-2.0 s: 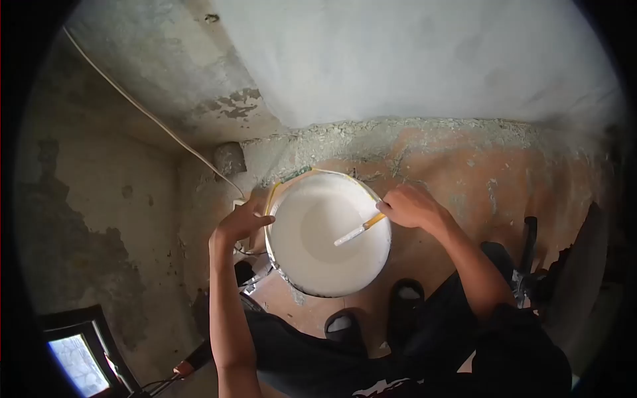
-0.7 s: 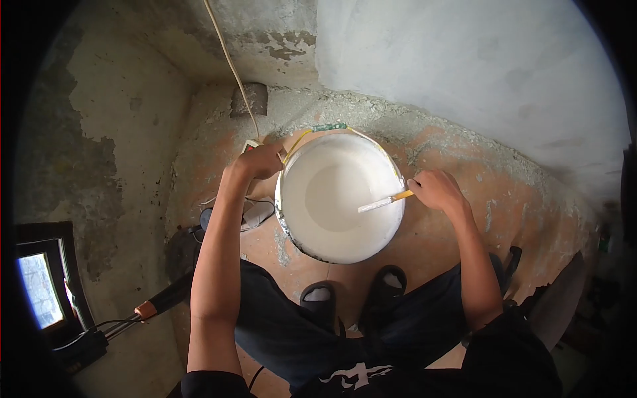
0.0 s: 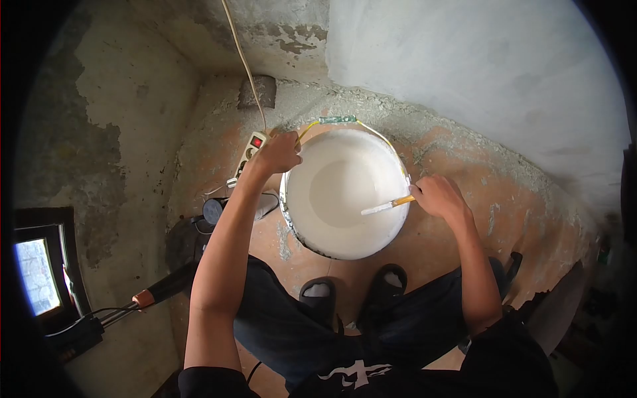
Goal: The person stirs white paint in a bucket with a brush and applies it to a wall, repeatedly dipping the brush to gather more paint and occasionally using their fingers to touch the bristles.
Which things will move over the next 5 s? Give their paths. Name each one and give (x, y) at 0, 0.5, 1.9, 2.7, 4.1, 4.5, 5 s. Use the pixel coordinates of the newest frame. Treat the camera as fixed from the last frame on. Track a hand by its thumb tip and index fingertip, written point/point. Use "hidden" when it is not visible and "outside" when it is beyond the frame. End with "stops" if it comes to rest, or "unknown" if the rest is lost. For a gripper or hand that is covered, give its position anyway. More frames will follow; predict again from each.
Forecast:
paintbrush with yellow and orange handle: (398, 202) (397, 203) (392, 200) (395, 197) (396, 201) (397, 198) (410, 190)
left hand: (300, 161)/(294, 148) (297, 157)/(296, 142) (298, 154)/(299, 137) (297, 154)/(298, 138) (299, 154)/(299, 141) (304, 154)/(300, 138) (328, 142)/(317, 130)
right hand: (414, 188)/(425, 196) (412, 189)/(423, 198) (407, 188)/(419, 197) (408, 186)/(423, 195) (409, 198)/(414, 191) (412, 196)/(418, 190) (428, 194)/(432, 194)

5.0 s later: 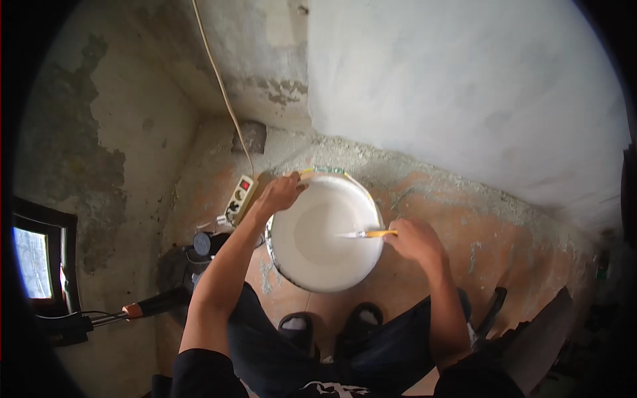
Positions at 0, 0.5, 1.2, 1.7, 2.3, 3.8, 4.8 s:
paintbrush with yellow and orange handle: (373, 234) (364, 233) (386, 195) (453, 85) hidden outside outside
left hand: (305, 189)/(296, 178) (357, 143)/(342, 121) (326, 119)/(325, 121) (288, 109)/(289, 111) (303, 109)/(307, 112) (292, 106)/(295, 109) (284, 108)/(288, 112)
right hand: (389, 237)/(395, 237) (383, 225)/(379, 225) (392, 170)/(393, 181) (510, 106)/(499, 100) outside outside outside

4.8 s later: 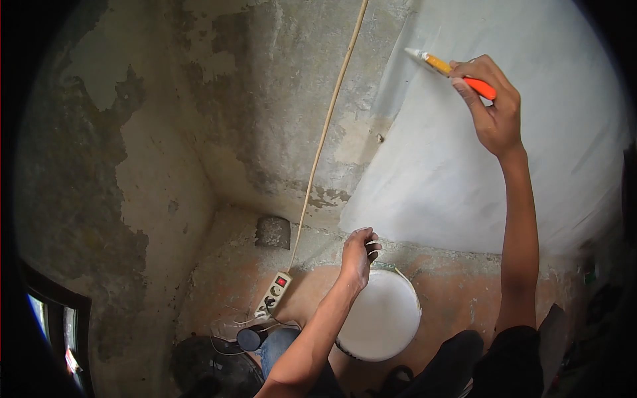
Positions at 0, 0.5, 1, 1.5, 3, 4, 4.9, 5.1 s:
paintbrush with yellow and orange handle: (443, 68) (390, 150) (410, 116) (422, 85) (391, 113) (409, 122) (408, 170) (404, 169)
right hand: (455, 81)/(457, 78) (395, 177)/(390, 174) (426, 104)/(423, 108) (434, 77)/(434, 79) (396, 103)/(400, 100) (420, 111)/(420, 112) (426, 175)/(424, 171) (419, 174)/(417, 171)

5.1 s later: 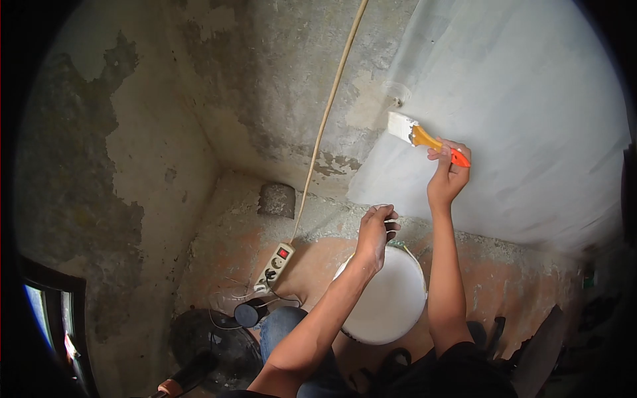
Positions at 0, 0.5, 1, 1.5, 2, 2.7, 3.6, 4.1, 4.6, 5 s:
paintbrush with yellow and orange handle: (425, 139) (433, 147) (401, 154) (388, 132) (390, 138) (388, 139) (390, 161) (429, 113) (451, 133) (434, 119)
left hand: (387, 207)/(390, 209) (386, 205)/(388, 208) (381, 202)/(383, 205) (364, 199)/(368, 202) stops
right hand: (441, 146)/(439, 142) (453, 157)/(452, 152) (412, 171)/(417, 166) (382, 152)/(387, 154) (385, 158)/(390, 159) (381, 158)/(385, 160) (387, 175)/(393, 175) (429, 140)/(444, 136) (460, 151)/(465, 149) (447, 138)/(451, 137)

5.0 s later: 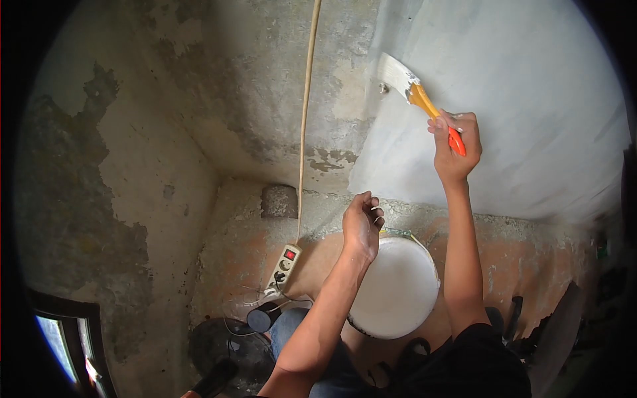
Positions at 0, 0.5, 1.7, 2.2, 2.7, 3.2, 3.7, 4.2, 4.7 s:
paintbrush with yellow and orange handle: (422, 100) (458, 110) (387, 140) (381, 139) (360, 175) (382, 116) (358, 164) (374, 149) (362, 156)
left hand: (366, 194)/(368, 196) (369, 195)/(371, 197) (359, 192)/(364, 195) (360, 193)/(364, 196) (336, 196)/(339, 200) (338, 198)/(340, 203) (337, 204)/(340, 210) (343, 212)/(348, 221) (310, 264)/(319, 270)
right hand: (438, 119)/(443, 118) (461, 139)/(473, 137) (382, 175)/(382, 166) (379, 175)/(377, 168) (363, 197)/(365, 191) (378, 151)/(380, 142) (360, 191)/(361, 188) (375, 181)/(376, 178) (364, 169)/(366, 168)

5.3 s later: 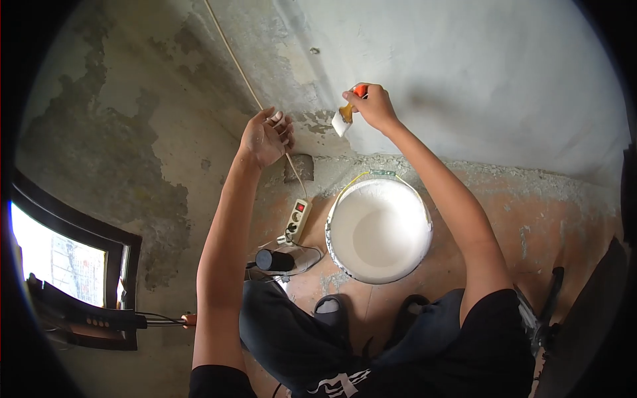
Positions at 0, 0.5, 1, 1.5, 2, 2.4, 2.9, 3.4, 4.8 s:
paintbrush with yellow and orange handle: (347, 110) (350, 131) (367, 201) (362, 230) (383, 216) (412, 219) (422, 212) (419, 212) (432, 216)
left hand: (273, 109)/(281, 114) (313, 125)/(310, 129) (353, 175)/(345, 182) (331, 176)/(326, 180) (317, 180)/(310, 184) (321, 185)/(316, 189) (322, 181)/(315, 183) stops
right hand: (344, 94)/(353, 101) (344, 120)/(347, 119) (366, 195)/(371, 194) (362, 231)/(368, 230) (392, 216)/(390, 211) (431, 212)/(429, 214) (433, 210)/(437, 202) (431, 211)/(437, 204) (440, 217)/(442, 214)

